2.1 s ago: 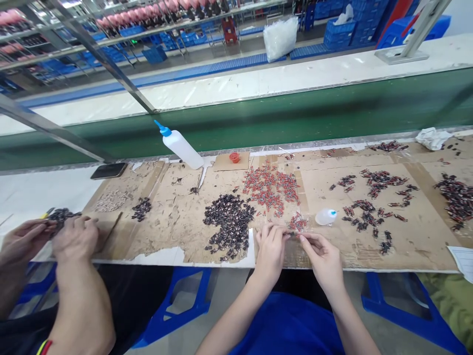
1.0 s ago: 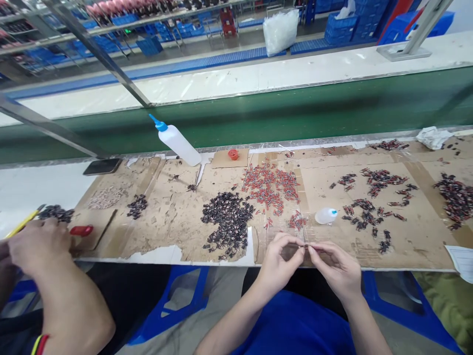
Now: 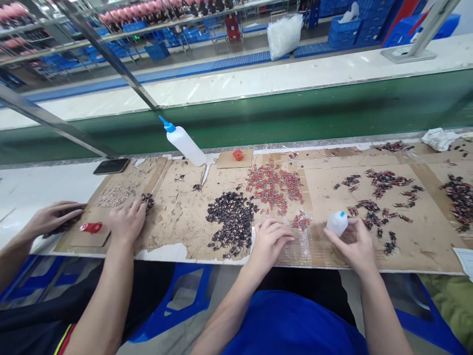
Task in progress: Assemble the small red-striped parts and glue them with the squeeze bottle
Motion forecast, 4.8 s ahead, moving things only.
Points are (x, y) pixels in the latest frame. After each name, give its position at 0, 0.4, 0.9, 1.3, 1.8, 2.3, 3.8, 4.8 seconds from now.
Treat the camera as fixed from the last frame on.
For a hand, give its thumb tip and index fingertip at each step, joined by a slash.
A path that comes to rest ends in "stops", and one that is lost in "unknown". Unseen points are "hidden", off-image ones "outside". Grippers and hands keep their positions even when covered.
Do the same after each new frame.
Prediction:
small clear squeeze bottle with blue tip: (336, 225) (344, 232) (324, 237) (323, 236) (323, 236) (339, 222) (338, 216) (338, 216)
left hand: (291, 235)/(296, 239) (290, 244)/(295, 242) (289, 242)/(293, 237) (288, 242)/(293, 236) (288, 242)/(293, 237) (284, 238)/(286, 233) (288, 241)/(294, 240) (284, 235)/(289, 232)

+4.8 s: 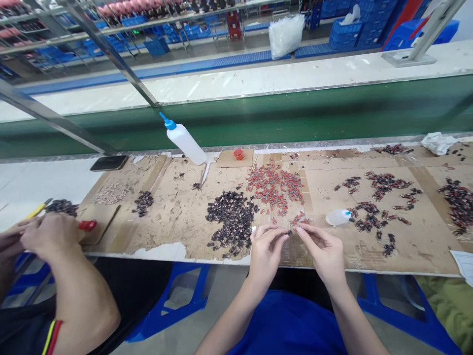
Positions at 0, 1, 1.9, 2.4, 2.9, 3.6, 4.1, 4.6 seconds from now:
small clear squeeze bottle with blue tip: (338, 217) (338, 217) (338, 217) (340, 225) (343, 238) (312, 237) (313, 238) (338, 228)
left hand: (284, 235)/(289, 232) (291, 238)/(294, 235) (257, 208)/(266, 207) (259, 218)/(271, 216) (280, 240)/(283, 235) (281, 239)/(284, 237) (281, 238)/(284, 238) (280, 236)/(282, 230)

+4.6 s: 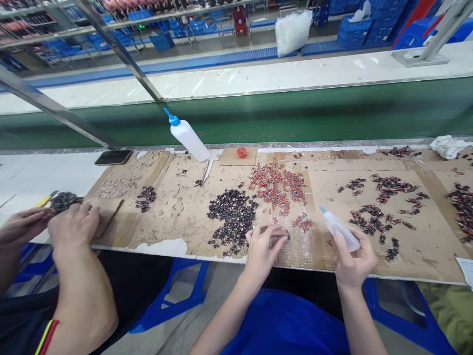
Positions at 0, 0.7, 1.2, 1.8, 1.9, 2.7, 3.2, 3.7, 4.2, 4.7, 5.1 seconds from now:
small clear squeeze bottle with blue tip: (341, 231) (351, 231) (351, 231) (351, 231) (351, 231) (351, 231) (351, 231) (351, 231) (358, 234) (342, 240) (321, 240)
small black part: (287, 238) (288, 241) (289, 239) (289, 236) (289, 236) (293, 237) (306, 238) hidden hidden hidden hidden
small black part: hidden hidden hidden hidden hidden hidden hidden hidden (263, 207) (293, 236) (292, 236)
left hand: (281, 236)/(284, 231) (286, 231)/(290, 232) (290, 235)/(294, 234) (287, 237)/(290, 234) (288, 238)/(292, 235) (289, 239)/(294, 239) (304, 240)/(307, 241) (257, 205)/(261, 206) (260, 208)/(266, 208) (289, 239)/(295, 237) (286, 238)/(290, 232)
right hand: (334, 231)/(342, 230) (340, 245)/(380, 241) (297, 236)/(295, 235) (298, 241)/(297, 236) (296, 241)/(294, 238) (296, 242)/(294, 238) (307, 245)/(307, 237) (372, 236)/(376, 224) (339, 233)/(350, 231) (340, 234)/(337, 237) (315, 234)/(315, 236)

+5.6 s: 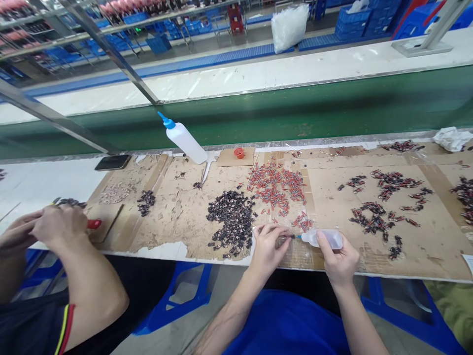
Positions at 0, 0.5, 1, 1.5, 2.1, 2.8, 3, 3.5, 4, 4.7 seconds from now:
small clear squeeze bottle with blue tip: (322, 239) (335, 239) (355, 227) stops
left hand: (286, 238)/(290, 233) (286, 238)/(289, 233) (319, 243)/(328, 242) (290, 237)/(296, 236) (286, 240)/(292, 239) (293, 240)/(300, 241) (295, 241)/(300, 241) (294, 240)/(300, 242) (297, 244)/(301, 244) (254, 216)/(263, 216)
right hand: (318, 233)/(317, 237) (333, 232)/(333, 234) (341, 230)/(369, 225) (330, 245)/(322, 240) (338, 249)/(335, 254) (306, 244)/(304, 240) (304, 242)/(299, 240) (300, 244)/(295, 241) (303, 246)/(299, 239) unknown

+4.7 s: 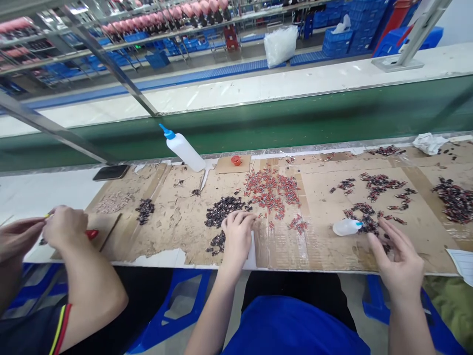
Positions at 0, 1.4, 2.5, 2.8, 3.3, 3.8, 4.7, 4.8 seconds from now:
small clear squeeze bottle with blue tip: (347, 227) (315, 234) (313, 234) (335, 220) (339, 227) stops
left hand: (251, 220)/(260, 219) (280, 240)/(283, 238) (280, 239)/(282, 239) (271, 231)/(275, 231) (265, 226)/(269, 228) (268, 228)/(271, 229) (283, 237)/(289, 238) (283, 238)/(290, 238)

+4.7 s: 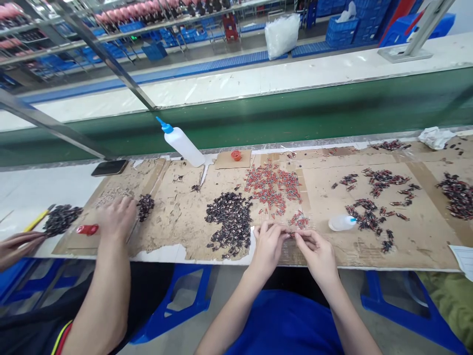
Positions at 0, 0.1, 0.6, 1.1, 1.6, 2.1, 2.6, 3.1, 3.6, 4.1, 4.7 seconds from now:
small clear squeeze bottle with blue tip: (341, 223) (341, 223) (341, 223) (341, 223) (341, 223) (341, 223) (343, 227) (343, 227) (323, 232) (315, 232) (315, 232)
small black part: (292, 235) (293, 235) (296, 235) (300, 237) (302, 239) hidden hidden hidden hidden hidden hidden
left hand: (284, 233)/(290, 234) (285, 234)/(291, 234) (291, 239)/(295, 237) (295, 238)/(297, 238) (294, 238)/(301, 242) (252, 218)/(258, 218) (261, 222)/(265, 224) (288, 236)/(292, 237) stops
right hand: (295, 235)/(293, 236) (295, 235)/(293, 236) (298, 240)/(294, 240) (304, 240)/(299, 236) (303, 243)/(301, 235) (367, 235)/(376, 222) (330, 230)/(338, 224) (347, 229)/(338, 228) (319, 230)/(321, 233) (312, 230)/(316, 238) (312, 229)/(316, 237)

